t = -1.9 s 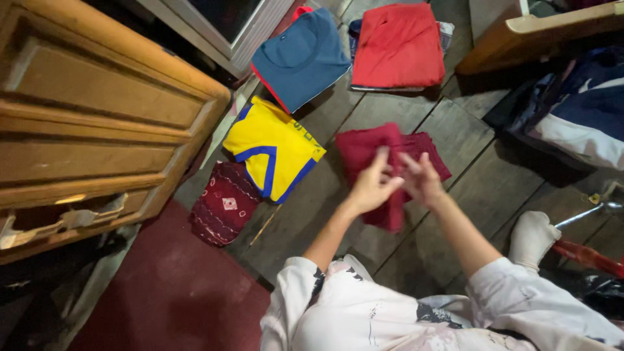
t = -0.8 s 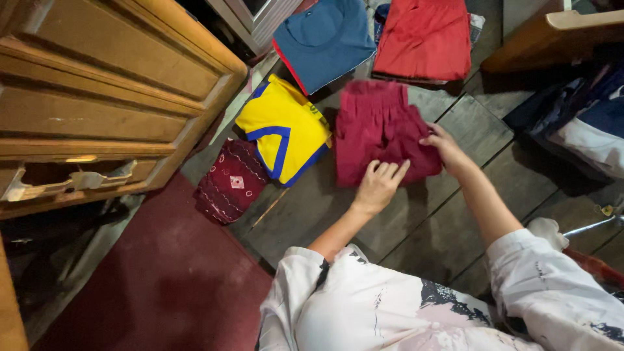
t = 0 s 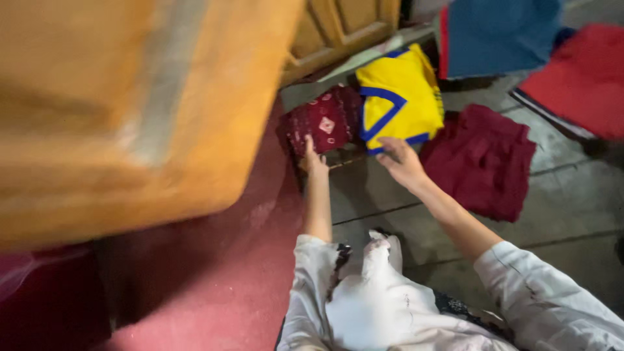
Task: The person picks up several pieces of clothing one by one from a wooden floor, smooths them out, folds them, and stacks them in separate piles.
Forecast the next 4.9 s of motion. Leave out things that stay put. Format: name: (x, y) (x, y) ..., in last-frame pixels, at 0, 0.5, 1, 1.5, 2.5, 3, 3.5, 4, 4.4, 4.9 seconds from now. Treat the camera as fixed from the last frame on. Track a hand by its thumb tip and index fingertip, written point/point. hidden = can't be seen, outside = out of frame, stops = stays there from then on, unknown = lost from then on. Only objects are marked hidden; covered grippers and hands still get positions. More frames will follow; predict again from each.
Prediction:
maroon elastic-waist garment: (480, 161) (480, 161) (497, 127) (468, 118) hidden hidden hidden hidden hidden hidden
maroon patterned cloth: (322, 122) (352, 120) (480, 165) (464, 163) (335, 133) (304, 143) stops
dark red long trousers: hidden hidden hidden hidden hidden outside outside outside outside (524, 134)
left hand: (308, 136)/(308, 149) (328, 134)/(328, 120) (442, 173)/(420, 151) (429, 169)/(430, 157) (334, 156)/(317, 142) (528, 123)/(554, 73) outside outside outside (525, 75)/(552, 61)
right hand: (382, 157)/(382, 142) (416, 128)/(389, 132) (500, 173)/(505, 170) (494, 161)/(496, 152) (345, 162)/(343, 140) (557, 152)/(569, 118) outside outside outside outside

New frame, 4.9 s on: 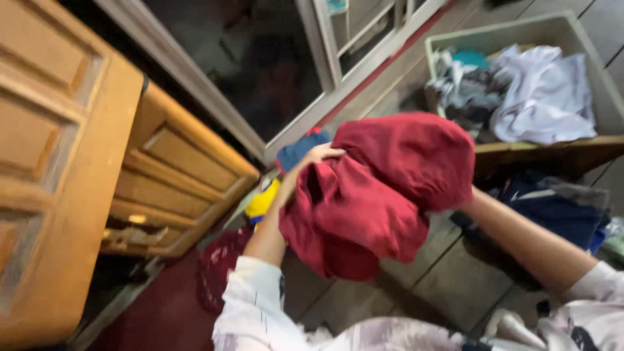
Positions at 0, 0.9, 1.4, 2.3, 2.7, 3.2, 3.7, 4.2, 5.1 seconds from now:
dark red long trousers: (375, 190) (363, 193) (372, 172) (376, 161) (371, 155) (361, 154) (354, 114) (346, 105) (366, 215)
left hand: (328, 165)/(338, 153) (373, 221)/(371, 218) (327, 177)/(332, 161) (296, 133)/(308, 137) (350, 155)/(326, 119) (319, 149)/(316, 104) (297, 107)/(299, 87) (321, 169)/(313, 135) (280, 226)/(263, 216)
right hand: (425, 150)/(401, 156) (400, 180)/(386, 165) (418, 147)/(403, 133) (418, 106)/(407, 100) (370, 142)/(355, 132) (363, 133)/(366, 115) (366, 47)/(351, 38) (352, 75)/(350, 45) (407, 232)/(409, 212)

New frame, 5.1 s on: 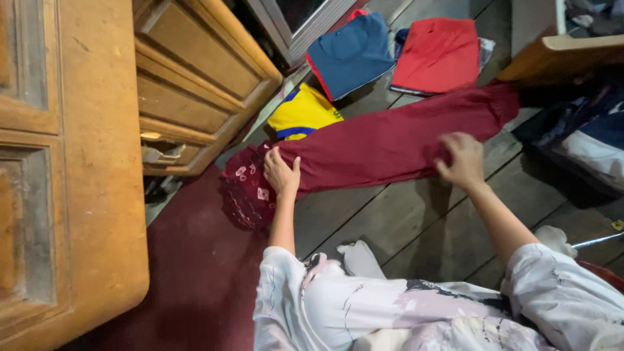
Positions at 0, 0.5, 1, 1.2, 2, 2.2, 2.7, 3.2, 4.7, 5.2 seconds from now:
dark red long trousers: (390, 141) (399, 141) (407, 144) (410, 144) (404, 143) (411, 146) (421, 148) (418, 138) (426, 135) (392, 136)
left hand: (298, 157)/(278, 146) (288, 160)/(278, 162) (290, 170)/(284, 173) (302, 171)/(284, 176) (388, 167)/(387, 151) (365, 156)/(367, 121) (380, 146)/(379, 140) (378, 159)/(356, 147) (426, 154)/(422, 138) (387, 164)/(370, 144)
right hand: (441, 160)/(446, 138) (445, 168)/(439, 160) (427, 181)/(423, 164) (380, 179)/(374, 161) (420, 129)/(400, 138) (406, 145)/(404, 136) (445, 116)/(444, 114) (412, 140)/(411, 122) (456, 118)/(432, 114) (416, 139)/(426, 124)

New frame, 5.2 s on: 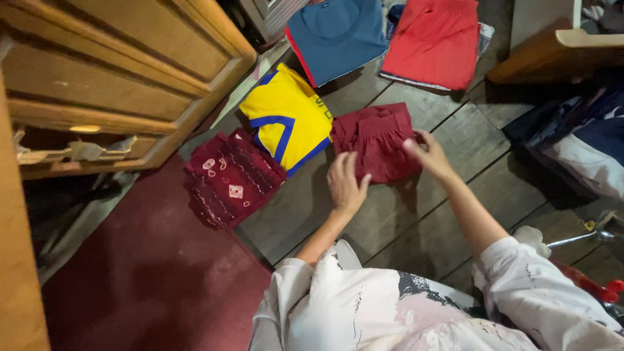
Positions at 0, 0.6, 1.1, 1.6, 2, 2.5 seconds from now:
maroon patterned cloth: (234, 179) (234, 179) (229, 186) (183, 197) (110, 233) (206, 176)
dark red long trousers: (378, 142) (344, 158) (267, 167) (263, 141) (226, 165) (271, 173)
left hand: (371, 177)/(353, 153) (318, 190)/(312, 180) (239, 192)/(242, 189) (187, 203)/(186, 195) (118, 252)/(110, 235) (216, 191)/(215, 178)
right hand: (404, 147)/(417, 128) (367, 168)/(364, 141) (282, 165)/(274, 133) (278, 135)/(268, 111) (248, 152)/(245, 137) (259, 134)/(254, 133)

